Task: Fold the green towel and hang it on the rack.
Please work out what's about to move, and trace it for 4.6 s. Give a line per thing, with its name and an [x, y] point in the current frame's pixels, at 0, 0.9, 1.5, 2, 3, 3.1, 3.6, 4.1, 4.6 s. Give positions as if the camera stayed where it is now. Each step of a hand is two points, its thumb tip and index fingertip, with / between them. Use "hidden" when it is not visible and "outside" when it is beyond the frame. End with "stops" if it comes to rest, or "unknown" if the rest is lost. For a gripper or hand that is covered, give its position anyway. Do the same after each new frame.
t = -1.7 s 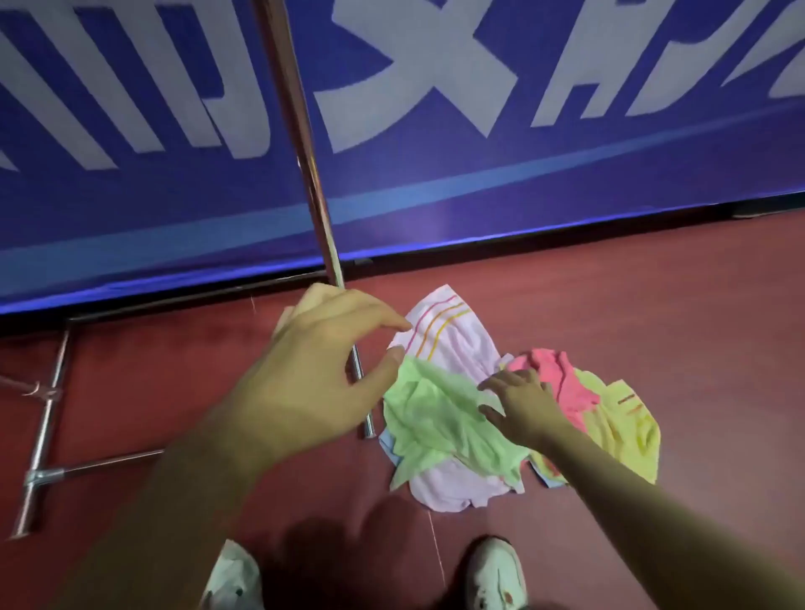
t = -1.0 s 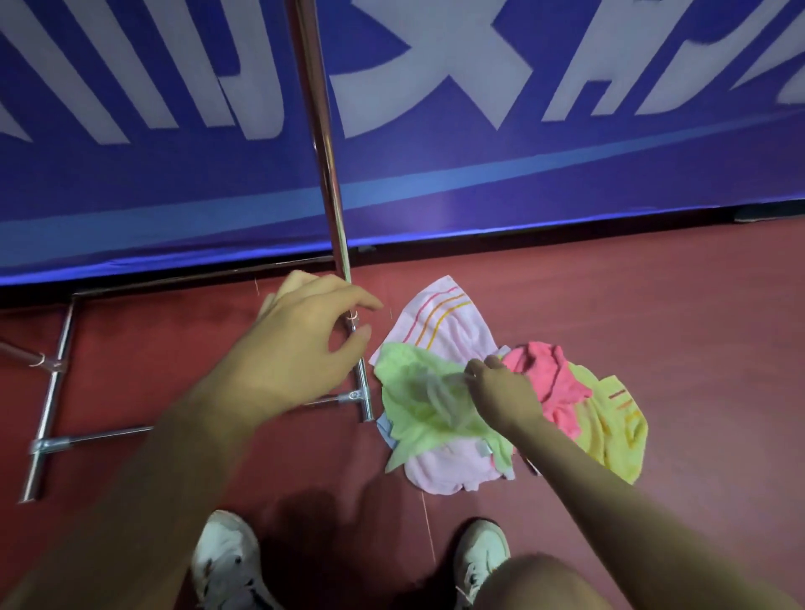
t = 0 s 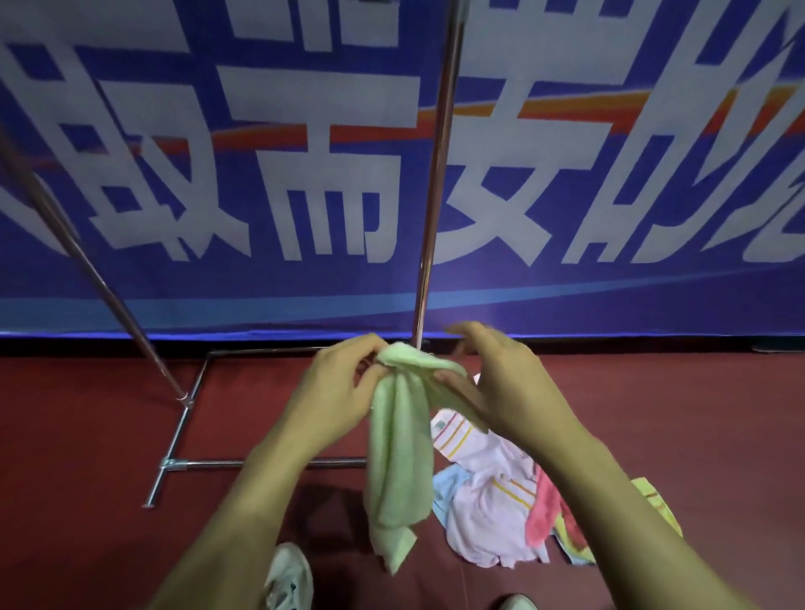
light green towel: [401, 447] [389, 400] [385, 388] [372, 391] [387, 404] [379, 398] [392, 409] [399, 419] [410, 414]
left hand: [382, 367]/[389, 368] [387, 344]/[394, 336] [361, 353]/[381, 337] [308, 322]/[313, 319] [281, 325]/[264, 350] [267, 325]/[246, 352] [337, 350]/[331, 357] [409, 379]/[391, 399] [422, 388]/[413, 395]
right hand: [435, 373]/[441, 341] [408, 380]/[415, 380] [429, 357]/[432, 364] [425, 401]/[419, 395] [450, 369]/[456, 371] [457, 370]/[457, 370] [440, 390]/[437, 382] [431, 383]/[409, 363] [423, 375]/[432, 386]

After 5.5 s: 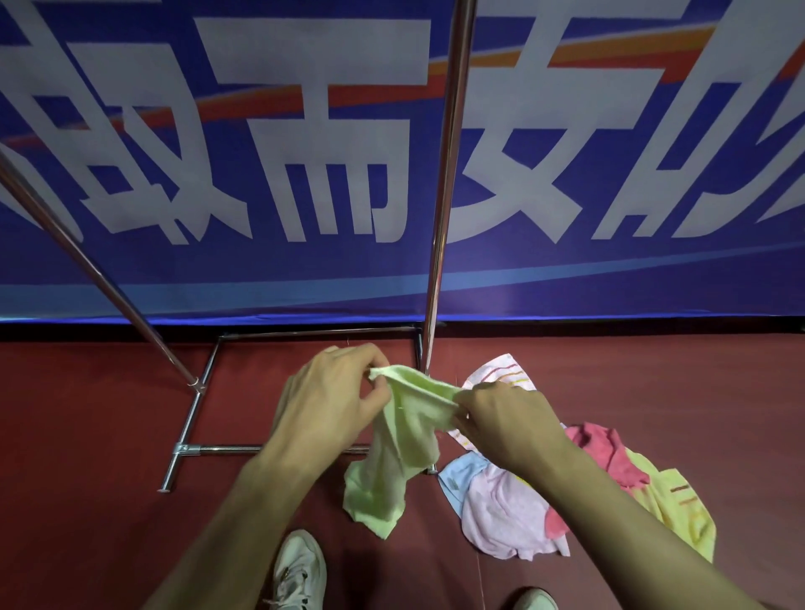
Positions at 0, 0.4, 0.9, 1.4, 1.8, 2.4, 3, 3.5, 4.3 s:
light green towel: [396, 443] [396, 432] [395, 378] [433, 380] [438, 408] [412, 461] [397, 466] [422, 464] [415, 463]
left hand: [383, 375]/[382, 369] [351, 366]/[356, 361] [323, 304]/[329, 287] [334, 268]/[336, 249] [338, 294]/[348, 273] [354, 318]/[366, 313] [373, 366]/[391, 331] [389, 393]/[412, 346] [396, 376]/[399, 338]
right hand: [456, 414]/[473, 418] [471, 368]/[479, 371] [503, 300]/[507, 298] [540, 268]/[548, 273] [533, 303]/[528, 291] [426, 418]/[428, 415] [402, 445]/[403, 436] [426, 370]/[416, 334] [433, 357]/[448, 343]

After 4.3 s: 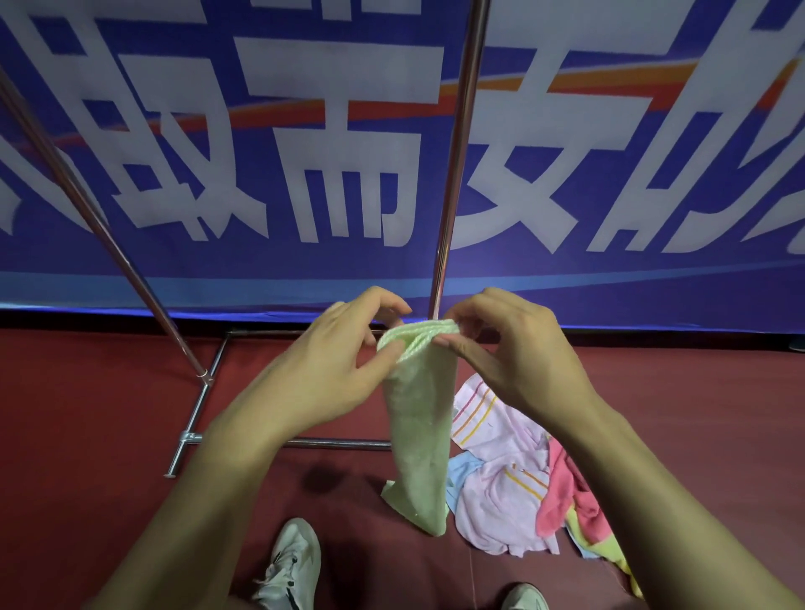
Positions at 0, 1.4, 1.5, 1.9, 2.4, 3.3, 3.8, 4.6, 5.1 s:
light green towel: [419, 425] [410, 585] [410, 578] [424, 459] [444, 452] [466, 449] [440, 549] [431, 516] [447, 532]
left hand: [405, 349]/[409, 317] [386, 292]/[387, 270] [388, 298]/[384, 259] [407, 462]/[368, 426] [448, 468]/[397, 447] [431, 506]/[420, 497] [441, 483]/[434, 435] [434, 421]/[420, 403] [430, 444]/[424, 401]
right hand: [438, 336]/[451, 325] [450, 324]/[462, 277] [445, 301]/[457, 266] [436, 260]/[456, 224] [468, 212]/[478, 189] [529, 208]/[548, 194] [514, 314]/[524, 277] [460, 477]/[445, 414] [490, 443]/[469, 407]

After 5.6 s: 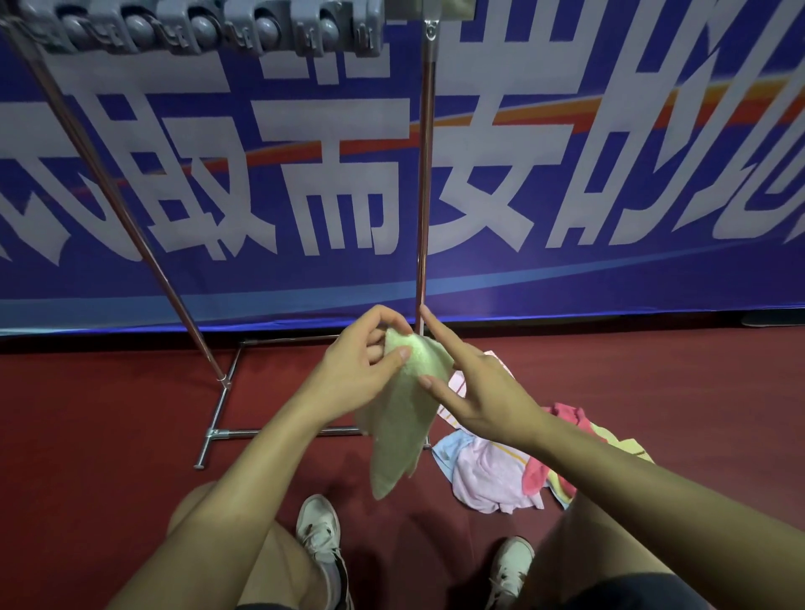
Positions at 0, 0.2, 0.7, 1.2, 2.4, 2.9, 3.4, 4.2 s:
light green towel: [402, 409] [400, 406] [416, 414] [404, 390] [403, 381] [357, 330] [203, 240] [36, 135]
left hand: [408, 349]/[409, 337] [399, 351]/[399, 347] [404, 358]/[401, 343] [396, 370]/[376, 318] [380, 327]/[370, 307] [324, 254]/[315, 235] [161, 106]/[152, 97] outside
right hand: [420, 376]/[429, 305] [421, 372]/[440, 296] [430, 361]/[423, 340] [431, 326]/[412, 321] [418, 307]/[419, 280] [365, 254]/[365, 218] [197, 139]/[183, 115] outside

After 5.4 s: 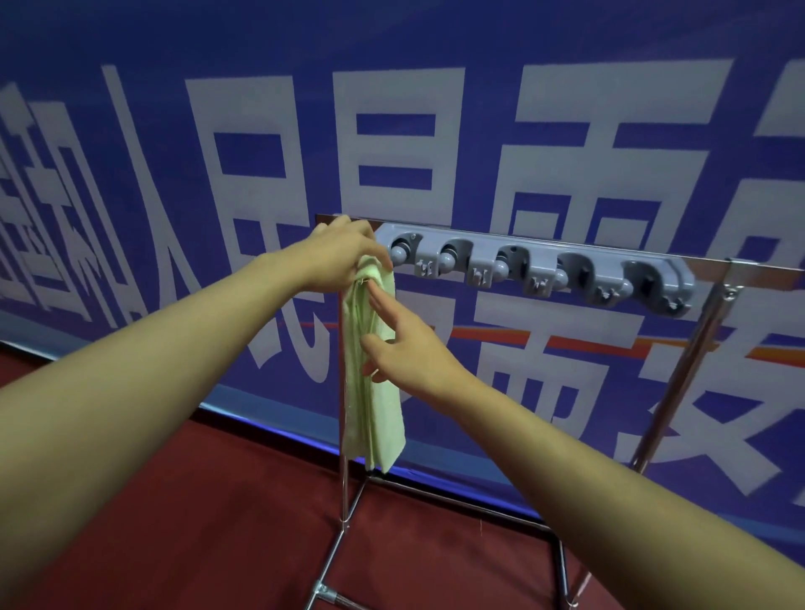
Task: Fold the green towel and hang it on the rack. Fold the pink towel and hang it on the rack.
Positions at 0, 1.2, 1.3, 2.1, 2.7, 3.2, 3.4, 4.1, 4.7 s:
light green towel: [370, 384] hidden hidden hidden hidden [421, 396] stops
left hand: [364, 277]/[392, 266] outside outside outside outside outside outside outside outside
right hand: [369, 335]/[371, 271] outside outside outside outside outside outside outside outside

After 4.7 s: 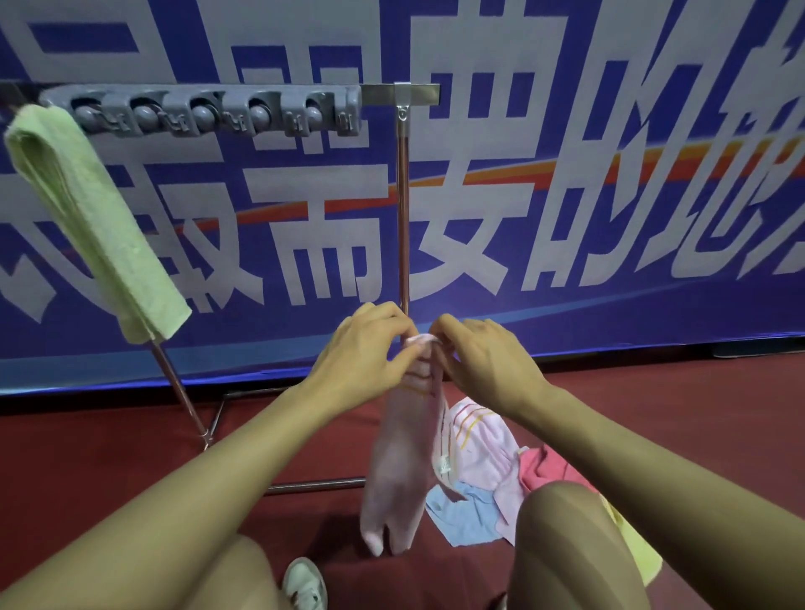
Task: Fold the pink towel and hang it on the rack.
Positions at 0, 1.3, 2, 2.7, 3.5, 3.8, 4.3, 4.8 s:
pale pink striped towel: [406, 447] [386, 465] [409, 477] [431, 472] [419, 467] [427, 469] stops
left hand: [426, 341]/[411, 349] [327, 322]/[344, 321] [344, 370]/[376, 335] [420, 393]/[447, 359] [419, 390]/[434, 367] [427, 396]/[429, 378] [420, 388]/[425, 370] [432, 388]/[428, 360]
right hand: [431, 343]/[444, 342] [438, 435]/[410, 425] [453, 410]/[449, 412] [425, 384]/[441, 359] [427, 391]/[440, 360] [423, 393]/[435, 365] [432, 390]/[436, 374] [434, 388]/[435, 382]

